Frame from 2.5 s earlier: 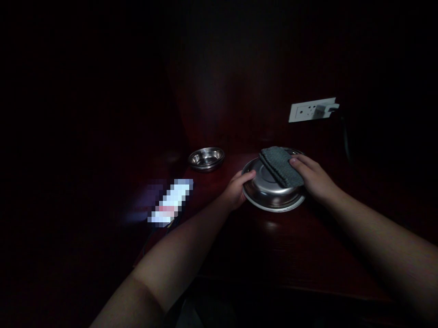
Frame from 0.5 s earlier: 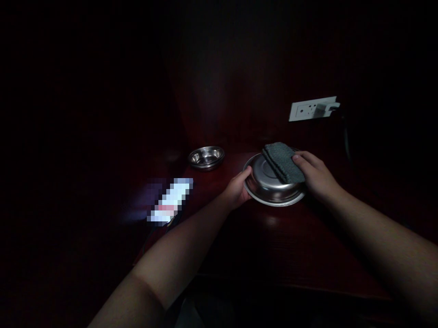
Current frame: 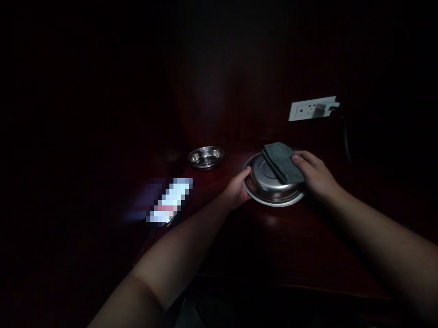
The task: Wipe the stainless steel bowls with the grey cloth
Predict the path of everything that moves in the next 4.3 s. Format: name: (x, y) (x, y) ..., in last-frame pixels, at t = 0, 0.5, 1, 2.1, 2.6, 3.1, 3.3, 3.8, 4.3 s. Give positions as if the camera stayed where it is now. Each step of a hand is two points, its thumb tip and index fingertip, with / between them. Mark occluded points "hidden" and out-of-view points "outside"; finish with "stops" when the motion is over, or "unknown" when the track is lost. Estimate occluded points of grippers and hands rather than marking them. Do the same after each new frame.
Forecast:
left hand: (250, 170)/(262, 173) (250, 170)/(263, 172) (250, 169)/(263, 172) (249, 169)/(263, 171) (251, 169)/(261, 169) (254, 171)/(254, 163) (253, 171)/(254, 166) (248, 166)/(252, 163) (249, 169)/(259, 167)
right hand: (292, 158)/(287, 158) (291, 157)/(288, 158) (291, 158)/(287, 158) (291, 158)/(287, 158) (289, 159)/(286, 160) (289, 158)/(287, 158) (287, 161)/(288, 155) (283, 162)/(284, 158) (283, 164)/(279, 163)

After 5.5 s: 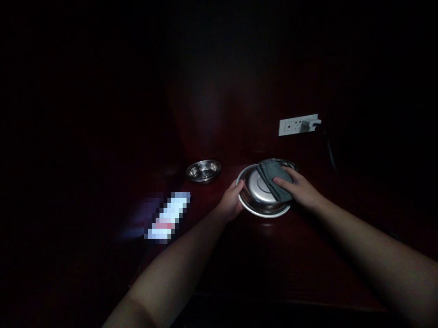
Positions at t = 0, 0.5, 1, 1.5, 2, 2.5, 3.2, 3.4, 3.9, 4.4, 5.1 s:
right hand: (273, 178)/(273, 171) (280, 172)/(274, 169) stops

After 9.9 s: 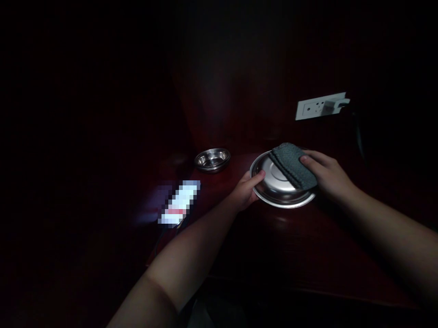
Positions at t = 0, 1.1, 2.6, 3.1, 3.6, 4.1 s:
folded grey cloth: (294, 166) (291, 172) (288, 172) stops
left hand: (264, 173)/(265, 168) (258, 172)/(266, 171) (257, 172)/(260, 171) stops
right hand: (298, 157)/(294, 156) (295, 163)/(291, 161) (293, 162)/(287, 160) stops

